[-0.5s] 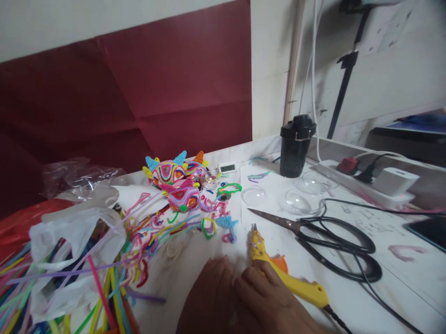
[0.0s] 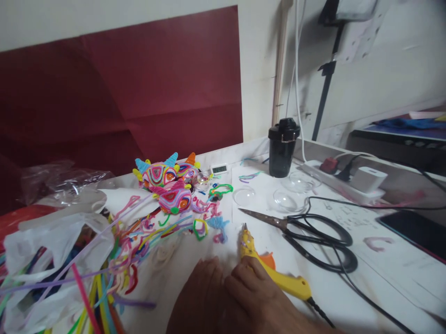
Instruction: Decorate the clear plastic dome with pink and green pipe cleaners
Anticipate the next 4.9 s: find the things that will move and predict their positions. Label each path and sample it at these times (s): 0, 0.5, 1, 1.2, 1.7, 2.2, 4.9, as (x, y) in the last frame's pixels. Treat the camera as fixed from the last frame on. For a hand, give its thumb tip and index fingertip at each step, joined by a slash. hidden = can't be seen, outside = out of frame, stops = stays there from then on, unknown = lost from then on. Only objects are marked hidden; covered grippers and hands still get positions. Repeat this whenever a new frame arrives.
yellow hot glue gun: (268, 267) (268, 267) (268, 267) (268, 267) (268, 267) (245, 276) (241, 265)
clear dome with pink and green pipe cleaner coil: hidden hidden (222, 298) (219, 294) (212, 298) (207, 303) (204, 294)
left hand: (217, 293)/(224, 272) (232, 314)/(224, 274) (229, 316)/(225, 272) (227, 314)/(221, 266) (224, 319)/(214, 262) outside/(207, 252) (215, 318)/(210, 274)
right hand: (216, 297)/(229, 309) (234, 285)/(233, 297) (249, 273)/(248, 288) (249, 272)/(248, 288) (248, 271)/(245, 285) (247, 290)/(231, 291) (248, 273)/(239, 261)

